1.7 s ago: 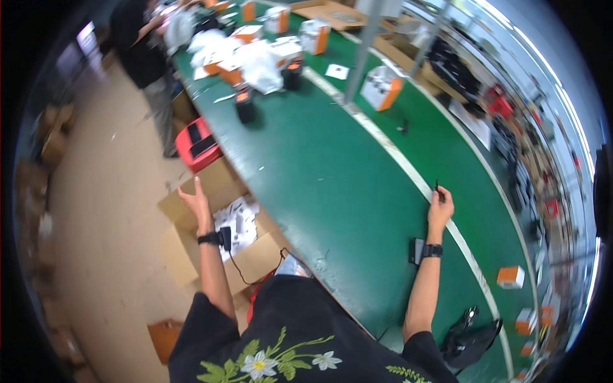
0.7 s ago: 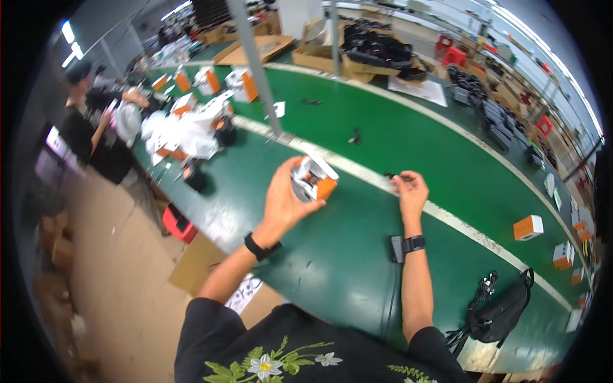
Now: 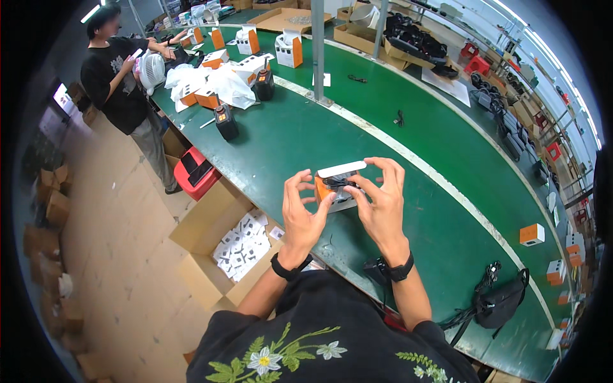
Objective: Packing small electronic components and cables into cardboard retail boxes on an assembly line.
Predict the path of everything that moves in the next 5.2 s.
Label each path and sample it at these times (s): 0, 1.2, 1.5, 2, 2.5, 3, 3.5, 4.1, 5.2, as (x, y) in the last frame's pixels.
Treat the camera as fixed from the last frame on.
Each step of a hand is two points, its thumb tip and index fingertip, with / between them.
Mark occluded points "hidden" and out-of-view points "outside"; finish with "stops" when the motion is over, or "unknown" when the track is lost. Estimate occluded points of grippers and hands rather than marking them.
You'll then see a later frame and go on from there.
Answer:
orange and white retail box: (338, 186) (333, 178) (336, 184) (337, 187) (349, 186) (494, 191) (525, 216) stops
orange and white retail box: (288, 49) (288, 49) (288, 49) (288, 49) (288, 49) (288, 49) (288, 49) (288, 49) (353, 72)
small coiled black cable: (398, 119) (398, 119) (398, 119) (398, 119) (398, 119) (398, 119) (398, 119) (411, 125) (412, 146)
small white printed leaflet: (325, 79) (325, 79) (325, 79) (325, 79) (325, 79) (358, 92) (371, 97) (214, 236) hidden
left hand: (334, 196)/(308, 169) (325, 182)/(326, 167) (332, 193)/(344, 171) (330, 194)/(344, 182) (339, 206)/(355, 187) (356, 110)/(356, 94) (368, 108)/(364, 99) (219, 232)/(204, 239) (362, 85)/(344, 60)
right hand: (351, 190)/(354, 179) (353, 197)/(351, 184) (359, 196)/(358, 189) (359, 193)/(358, 181) (357, 204)/(367, 177) (488, 194)/(507, 190) (440, 166)/(457, 156) (446, 141)/(450, 142) (390, 163)/(396, 156)

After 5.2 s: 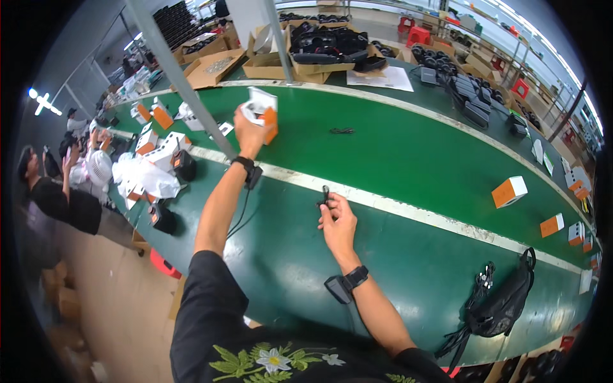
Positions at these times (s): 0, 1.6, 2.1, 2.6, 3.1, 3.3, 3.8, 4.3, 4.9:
orange and white retail box: (261, 115) (238, 292) (242, 301) (246, 293) (316, 240) (419, 191) (505, 193) stops
small coiled black cable: (341, 130) (341, 130) (341, 130) (341, 130) (341, 130) (341, 130) (383, 140) (409, 148) (379, 192)
small white printed leaflet: (225, 128) (225, 128) (225, 128) (225, 128) (225, 128) (225, 128) (273, 145) (185, 269) hidden
left hand: (275, 125)/(247, 106) (265, 293)/(250, 282) (262, 299)/(250, 279) (257, 295)/(256, 284) (287, 271)/(286, 232) (268, 175)/(263, 155) (282, 147)/(266, 134) (190, 263)/(184, 254) (207, 242)/(190, 219)
right hand: (324, 206)/(330, 195) (279, 298)/(275, 285) (276, 297)/(275, 284) (282, 292)/(273, 279) (329, 250)/(326, 228) (426, 195)/(437, 175) (403, 156)/(403, 138) (407, 142)/(411, 138) (390, 175)/(374, 180)

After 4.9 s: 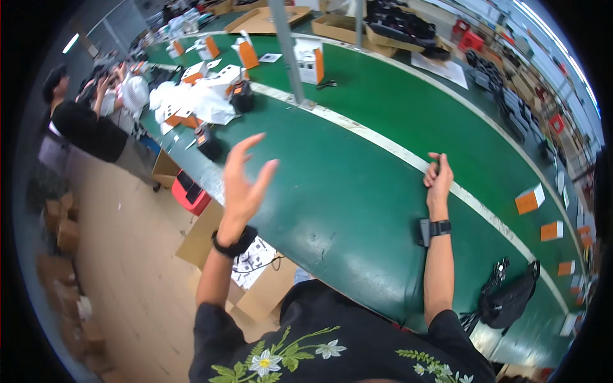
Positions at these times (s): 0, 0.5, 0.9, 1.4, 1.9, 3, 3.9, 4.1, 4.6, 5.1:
orange and white retail box: (307, 60) (297, 59) (347, 130) (323, 210) (325, 200) (327, 219) (393, 184) (463, 173) (516, 185) (516, 185)
small coiled black cable: (437, 165) (426, 150) (432, 157) (320, 223) (321, 208) (327, 218) hidden hidden hidden hidden
small coiled black cable: (328, 84) (328, 84) (328, 84) (328, 84) (328, 84) (328, 84) (328, 84) (328, 84) (328, 84) (425, 119)
small white printed leaflet: (270, 57) (270, 57) (270, 57) (270, 57) (270, 57) (270, 57) (270, 57) (270, 57) (346, 74) (340, 94)
left hand: (274, 163)/(262, 136) (322, 65)/(281, 49) (360, 155)/(326, 93) (340, 249)/(287, 198) (323, 235)/(325, 221) (332, 236)/(325, 191) (348, 204)/(359, 168) (350, 133)/(350, 109) (344, 86)/(336, 81) (337, 99)/(325, 89)
right hand: (446, 154)/(431, 155) (412, 162)/(412, 152) (419, 159)/(419, 153) (339, 223)/(344, 214) (331, 213)/(334, 199) (344, 238)/(346, 223) (397, 204)/(415, 186) (463, 182)/(481, 177) (399, 129)/(411, 118) (416, 137)/(422, 130)

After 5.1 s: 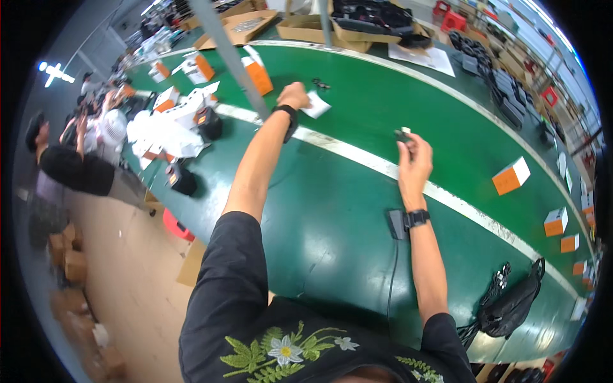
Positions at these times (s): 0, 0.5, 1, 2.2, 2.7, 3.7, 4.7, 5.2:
orange and white retail box: (256, 73) (256, 73) (256, 73) (328, 185) (288, 243) (293, 229) (293, 235) (353, 203)
small coiled black cable: (403, 135) (405, 217) (414, 209) (415, 213) (223, 330) (256, 268) hidden hidden
small white printed leaflet: (315, 104) (210, 240) hidden hidden hidden hidden hidden hidden
left hand: (318, 107)/(304, 97) (202, 245)/(201, 241) (237, 190)/(220, 169) (337, 209)/(300, 152) (285, 263)/(253, 249) (281, 239)/(276, 231) (285, 254)/(290, 242) (320, 248)/(321, 207)
right hand: (403, 144)/(410, 135) (427, 190)/(439, 175) (426, 193)/(434, 177) (421, 199)/(428, 184) (294, 274)/(290, 267) (308, 236)/(309, 223) (315, 248)/(309, 238) (359, 225)/(357, 199)

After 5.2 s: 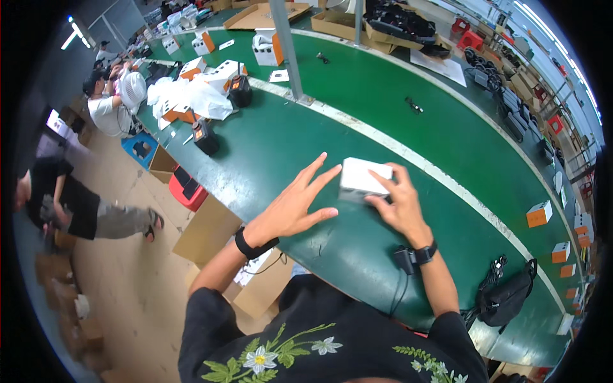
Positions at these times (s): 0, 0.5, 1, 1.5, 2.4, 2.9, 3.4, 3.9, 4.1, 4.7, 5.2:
orange and white retail box: (365, 180) (505, 171) (552, 233) stops
orange and white retail box: (267, 48) (267, 48) (267, 48) (267, 48) (267, 48) (300, 48) (353, 128) (306, 202) (300, 206) (308, 195) (314, 203)
small coiled black cable: (414, 104) (414, 104) (414, 104) (455, 119) (526, 153) (542, 157) (504, 140) (305, 224) (300, 202) hidden hidden
small white printed leaflet: (279, 76) (275, 80) (309, 77) (205, 216) hidden hidden hidden hidden hidden hidden hidden
left hand: (337, 213)/(342, 173) (313, 74)/(295, 66) (312, 81)/(304, 76) (214, 216)/(209, 210) (356, 112)/(344, 81) (303, 51)/(271, 39) (355, 157)/(321, 98) (317, 230)/(299, 210) (312, 221)/(313, 215) (313, 210)/(309, 199) (316, 216)/(302, 183)
right hand: (372, 198)/(373, 172) (498, 170)/(516, 165) (413, 122)/(427, 105) (452, 115)/(454, 114) (539, 156)/(542, 139) (547, 175)/(551, 164) (510, 137)/(511, 131) (313, 234)/(312, 223) (323, 206)/(315, 192) (324, 209)/(316, 196) (334, 223)/(335, 212)

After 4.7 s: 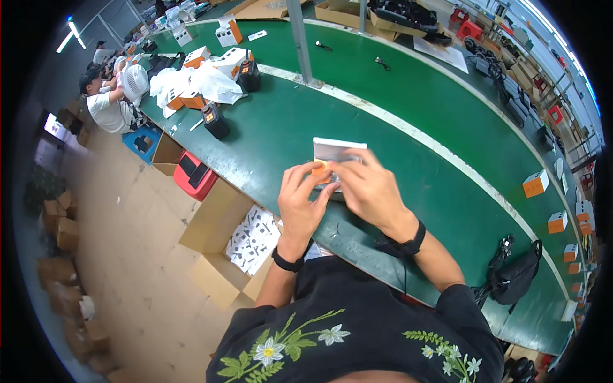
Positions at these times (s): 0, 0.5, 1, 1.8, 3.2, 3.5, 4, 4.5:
orange and white retail box: (334, 165) (338, 175) (339, 175) (490, 150) (534, 174) stops
small coiled black cable: (323, 45) (323, 45) (323, 45) (323, 45) (323, 45) (350, 59) (416, 154) (413, 152)
left hand: (333, 185)/(329, 173) (335, 191)/(322, 158) (333, 186)/(340, 168) (322, 201)/(317, 173) (317, 207)/(310, 180) (321, 198)/(316, 173) (277, 187)/(269, 167) unknown
right hand: (345, 183)/(337, 169) (354, 198)/(355, 186) (356, 187)/(354, 174) (490, 158)/(505, 151) (374, 61)/(379, 61) (371, 65)/(378, 65) (426, 154)/(436, 159) (422, 139)/(428, 147)

